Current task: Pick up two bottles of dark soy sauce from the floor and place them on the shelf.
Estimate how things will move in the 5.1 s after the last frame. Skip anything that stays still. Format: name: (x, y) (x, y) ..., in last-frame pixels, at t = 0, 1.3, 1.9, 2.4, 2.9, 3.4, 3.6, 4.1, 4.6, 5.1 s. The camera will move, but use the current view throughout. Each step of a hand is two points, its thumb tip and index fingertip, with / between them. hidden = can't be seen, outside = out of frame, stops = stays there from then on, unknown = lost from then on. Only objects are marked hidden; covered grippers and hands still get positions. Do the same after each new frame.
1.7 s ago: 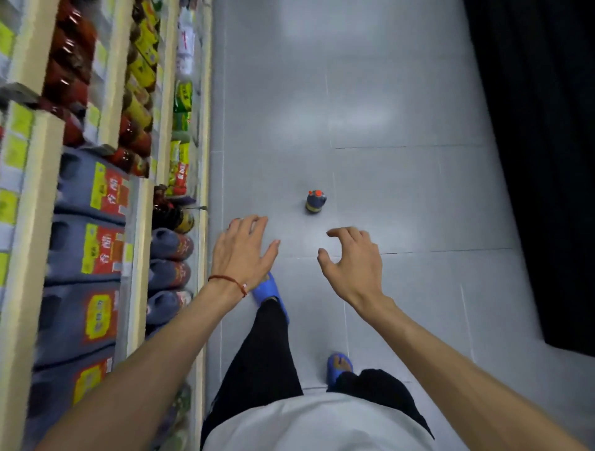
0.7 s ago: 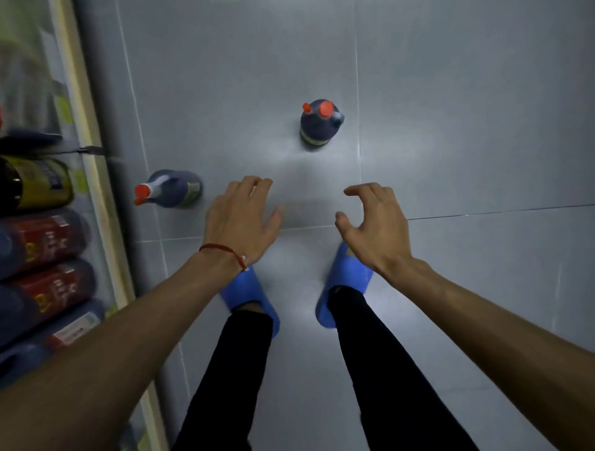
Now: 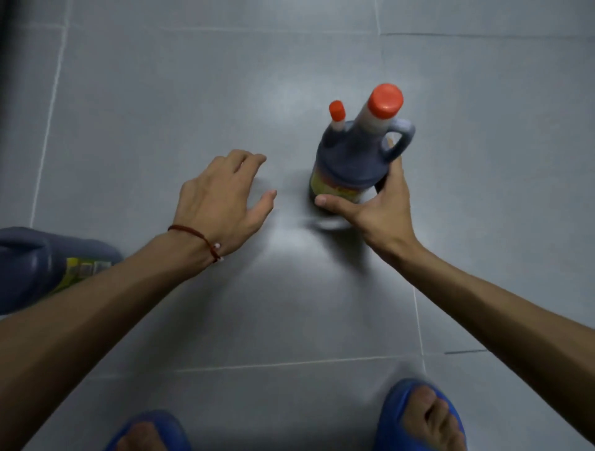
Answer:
dark soy sauce jug with red and yellow label: (354, 156) (146, 245) (131, 246) hidden hidden hidden hidden hidden hidden hidden
left hand: (273, 188)/(259, 154) (88, 311)/(1, 275) (70, 298)/(9, 267) unknown
right hand: (319, 196)/(370, 142) (122, 302)/(151, 217) (113, 302)/(137, 223) unknown

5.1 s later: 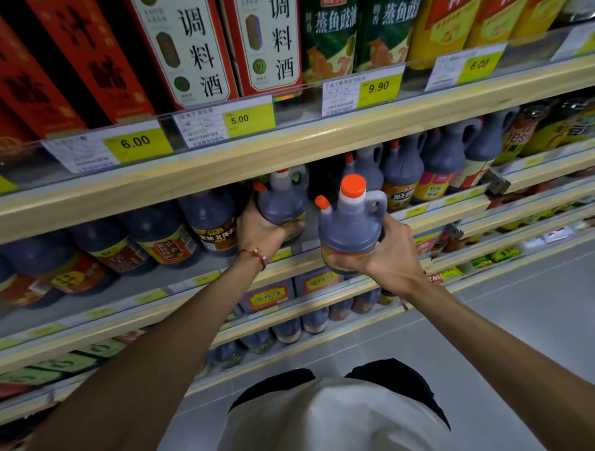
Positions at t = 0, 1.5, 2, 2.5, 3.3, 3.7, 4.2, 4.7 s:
dark soy sauce jug with red and yellow label: (351, 226) (353, 229) (333, 208) (313, 204) (317, 191) (316, 192) (313, 192) (311, 191)
dark soy sauce jug with green and yellow label: (282, 200) (267, 200) stops
left hand: (307, 220)/(272, 196) (357, 281)/(345, 243) (330, 234)/(311, 220) (301, 231)/(293, 231) (297, 213)/(296, 204) (314, 211)/(302, 200) (306, 208)/(301, 200) (309, 213)/(296, 200)
right hand: (331, 259)/(353, 218) (351, 267)/(344, 222) (344, 236)/(348, 192) (331, 224)/(334, 188) (316, 225)/(322, 214) (328, 219)/(333, 201) (324, 230)/(322, 200) (322, 229)/(322, 194)

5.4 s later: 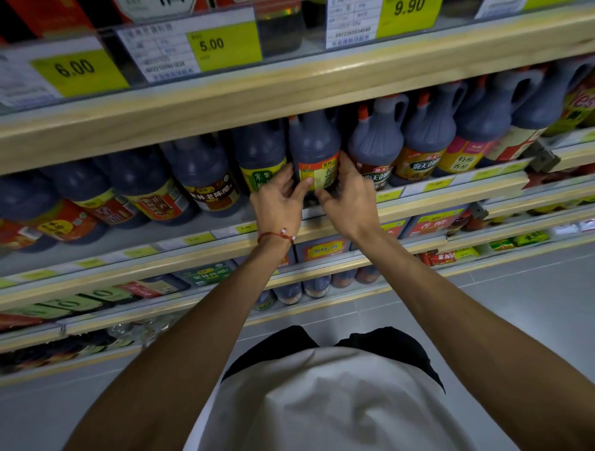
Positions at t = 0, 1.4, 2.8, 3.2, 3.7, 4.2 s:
dark soy sauce jug with green and yellow label: (261, 156) (261, 156) (261, 159) (260, 164) (261, 166) (262, 168)
left hand: (308, 182)/(297, 163) (309, 181)/(302, 165) (262, 179)/(252, 166) (263, 184)/(253, 174) (264, 189)/(250, 172) (263, 194)/(248, 175)
right hand: (316, 190)/(332, 152) (324, 185)/(337, 155) (280, 206)/(278, 163) (281, 202)/(285, 162) (276, 194)/(287, 165) (275, 200)/(285, 164)

